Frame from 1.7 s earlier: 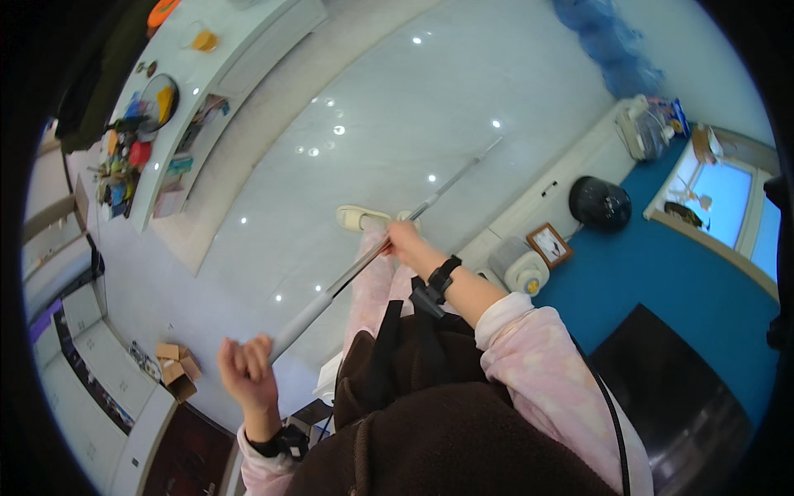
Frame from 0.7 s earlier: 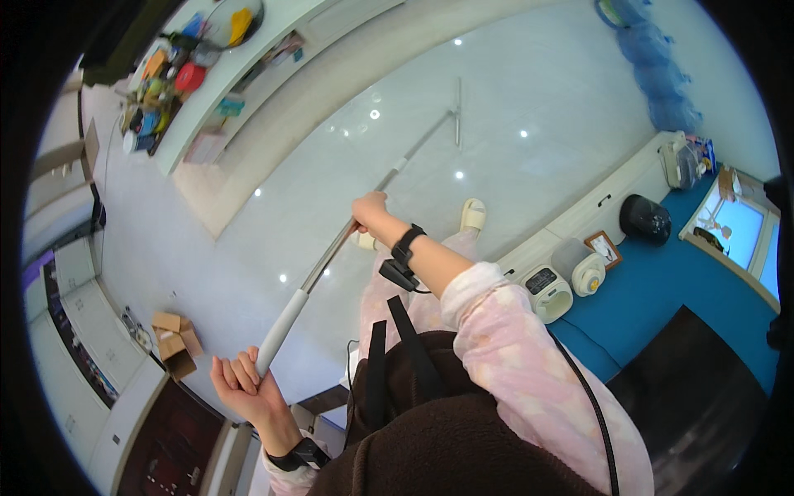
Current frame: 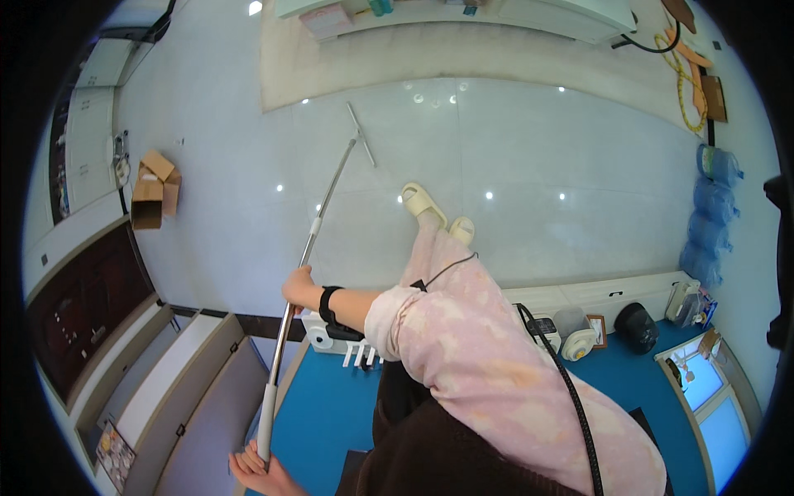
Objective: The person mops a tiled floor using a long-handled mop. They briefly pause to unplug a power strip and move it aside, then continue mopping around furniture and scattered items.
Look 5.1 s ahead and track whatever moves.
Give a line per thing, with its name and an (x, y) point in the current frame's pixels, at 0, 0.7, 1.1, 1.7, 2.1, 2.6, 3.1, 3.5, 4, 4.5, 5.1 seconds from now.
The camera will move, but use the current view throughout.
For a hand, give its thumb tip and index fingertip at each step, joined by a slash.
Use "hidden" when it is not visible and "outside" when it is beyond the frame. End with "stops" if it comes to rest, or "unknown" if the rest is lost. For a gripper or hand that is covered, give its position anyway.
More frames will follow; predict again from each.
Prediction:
long-handled squeegee mop: (306, 254) (499, 302) (545, 321) (310, 229) (253, 245) (307, 306) (392, 338) (260, 250) (191, 215) (189, 256) (299, 337)
left hand: (228, 454)/(249, 476) (371, 370)/(362, 412) (563, 334)/(534, 362) (152, 273)/(153, 304) (142, 376)/(150, 398) (162, 361)/(168, 383) (309, 353)/(289, 369) (139, 251)/(136, 275) (96, 306)/(97, 325) (99, 346)/(104, 363) (193, 343)/(189, 356)
right hand: (287, 295)/(298, 301) (483, 267)/(478, 264) (535, 293)/(535, 293) (324, 210)/(319, 218) (237, 269)/(240, 281) (334, 265)/(330, 267) (425, 302)/(424, 302) (305, 228)/(302, 226) (187, 233)/(194, 238) (188, 257)/(195, 258) (345, 302)/(344, 299)

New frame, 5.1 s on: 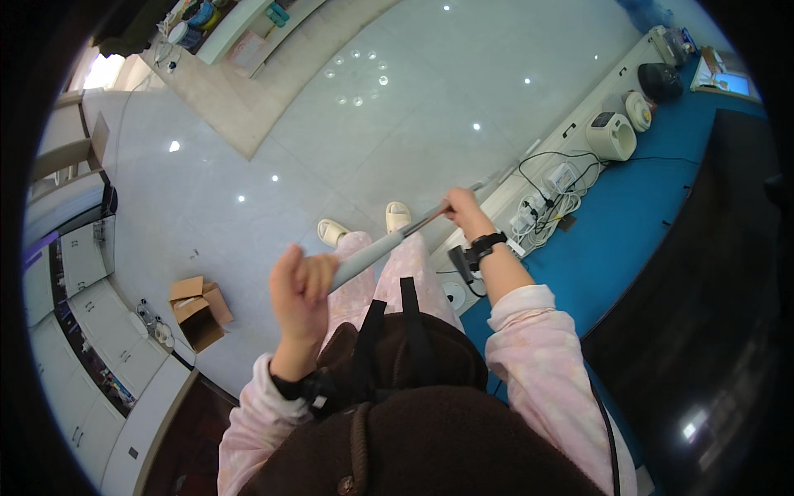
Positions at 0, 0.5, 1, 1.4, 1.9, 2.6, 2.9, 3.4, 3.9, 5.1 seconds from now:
long-handled squeegee mop: (431, 216) (376, 233) (243, 328) (235, 344) (295, 351) (303, 334) (227, 348) (215, 364) (244, 397) (210, 373)
left hand: (290, 250)/(295, 294) (249, 301)/(256, 336) (197, 422)/(209, 436) (220, 467)/(232, 478) (214, 421)/(225, 439) (222, 386)/(230, 405) (179, 415)/(188, 428) (208, 461)/(216, 471) (199, 453)/(210, 465) (177, 426)/(185, 436)
right hand: (446, 194)/(443, 194) (401, 205)/(398, 206) (259, 311)/(268, 314) (247, 355)/(253, 357) (318, 311)/(323, 310) (341, 282)/(339, 282) (249, 308)/(255, 307) (227, 367)/(232, 359) (260, 361)/(263, 360) (225, 336)/(230, 333)

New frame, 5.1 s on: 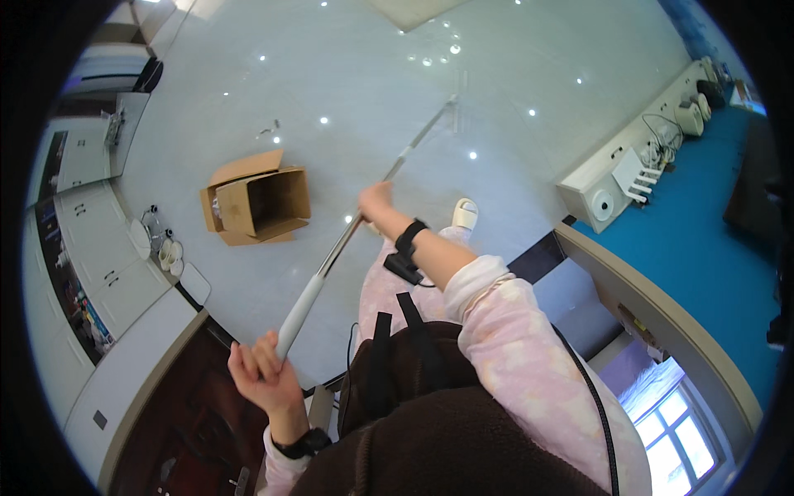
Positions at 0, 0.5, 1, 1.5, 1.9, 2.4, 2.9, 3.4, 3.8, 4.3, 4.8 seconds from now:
long-handled squeegee mop: (354, 226) (288, 249) (413, 307) (522, 304) (419, 261) (248, 235) (288, 289) (493, 344) (473, 333) (267, 299) (224, 315)
left hand: (234, 347)/(252, 377) (218, 439)/(239, 458) (269, 421)/(281, 446) (500, 356)/(474, 379) (293, 331)/(293, 365) (141, 381)/(153, 405) (151, 372)/(163, 399) (463, 387)/(439, 400) (427, 382)/(407, 399) (174, 398)/(183, 415) (140, 400)/(151, 417)
right hand: (364, 190)/(370, 189) (288, 267)/(301, 258) (415, 265)/(411, 270) (519, 265)/(515, 265) (426, 225)/(423, 224) (242, 249)/(251, 245) (314, 255)/(309, 265) (505, 309)/(500, 308) (484, 295)/(481, 292) (286, 257)/(286, 261) (249, 275)/(255, 275)

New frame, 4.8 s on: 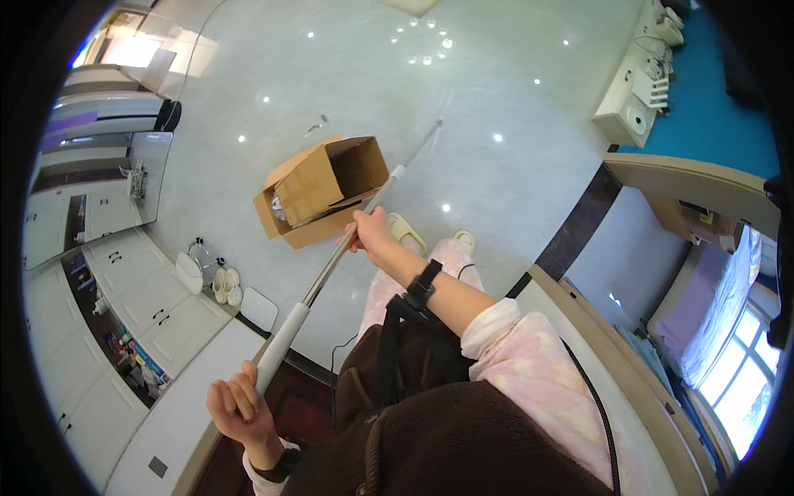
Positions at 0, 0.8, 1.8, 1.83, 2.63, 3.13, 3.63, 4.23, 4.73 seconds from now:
long-handled squeegee mop: (346, 239) (559, 311) (283, 287) (284, 287) (429, 377) (350, 363) (227, 337) (319, 381) (394, 415)
left hand: (212, 383)/(230, 412) (558, 338)/(538, 359) (176, 375)/(186, 399) (174, 376)/(184, 399) (368, 430)/(358, 438) (258, 415)/(258, 428) (151, 399)/(162, 414) (218, 413)/(219, 424) (347, 458)/(335, 459)
right hand: (358, 214)/(363, 216) (550, 285)/(546, 285) (297, 262)/(315, 255) (297, 263)/(313, 256) (446, 337)/(442, 342) (373, 323)/(372, 322) (245, 299)/(255, 294) (344, 340)/(346, 342) (419, 376)/(415, 374)

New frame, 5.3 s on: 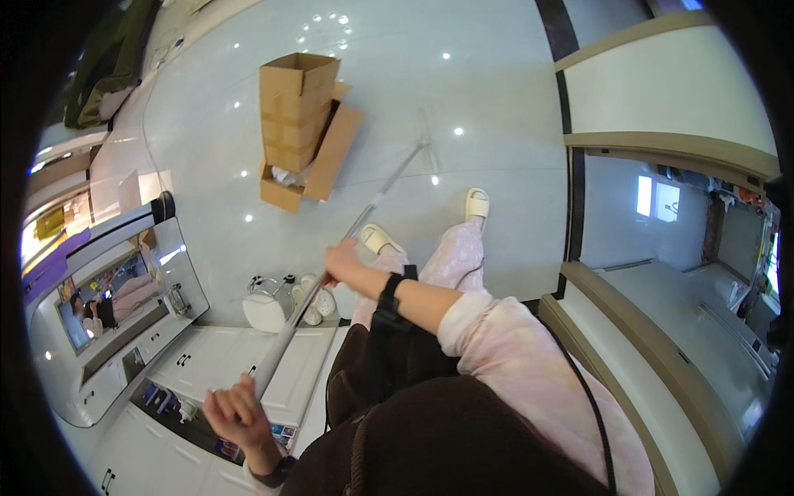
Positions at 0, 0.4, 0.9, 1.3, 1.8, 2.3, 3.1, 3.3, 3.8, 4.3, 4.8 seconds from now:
long-handled squeegee mop: (351, 232) (310, 252) (526, 250) (553, 252) (312, 223) (395, 259) (551, 317) (518, 271) (336, 212) (311, 242) (485, 353)
left hand: (207, 391)/(230, 418) (175, 409)/(197, 436) (500, 299)/(497, 310) (555, 298)/(532, 328) (149, 248)/(150, 285) (190, 344)/(172, 340) (595, 346)/(564, 351) (518, 304)/(476, 330) (133, 272)/(138, 306) (124, 241)/(127, 275) (483, 387)/(457, 391)
right hand: (326, 240)/(328, 252) (294, 260)/(306, 257) (520, 220)/(517, 222) (543, 220)/(538, 222) (324, 201)/(313, 212) (389, 224)/(381, 225) (532, 284)/(534, 284) (498, 235)/(498, 232) (291, 227)/(290, 229) (327, 217)/(319, 221) (484, 323)/(484, 323)

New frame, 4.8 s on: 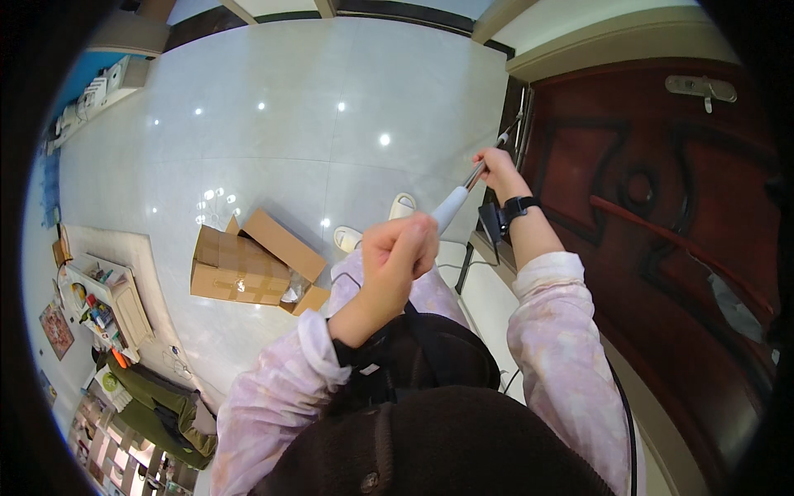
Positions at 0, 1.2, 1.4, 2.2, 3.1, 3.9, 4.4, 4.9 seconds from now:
long-handled squeegee mop: (475, 175) (260, 275) (241, 318) (443, 267) (258, 328) (391, 324) (385, 330) (260, 355)
left hand: (421, 223)/(417, 262) (182, 416)/(194, 433) (180, 451)/(193, 465) (395, 336)/(388, 357) (202, 459)/(214, 470) (313, 394)/(313, 407) (311, 405)/(313, 418) (212, 472)/(225, 482)
right hand: (475, 154)/(475, 154) (255, 308)/(264, 302) (229, 321)/(234, 338) (460, 223)/(458, 224) (256, 360)/(264, 349) (412, 278)/(410, 276) (401, 285)/(403, 283) (248, 351)/(260, 346)

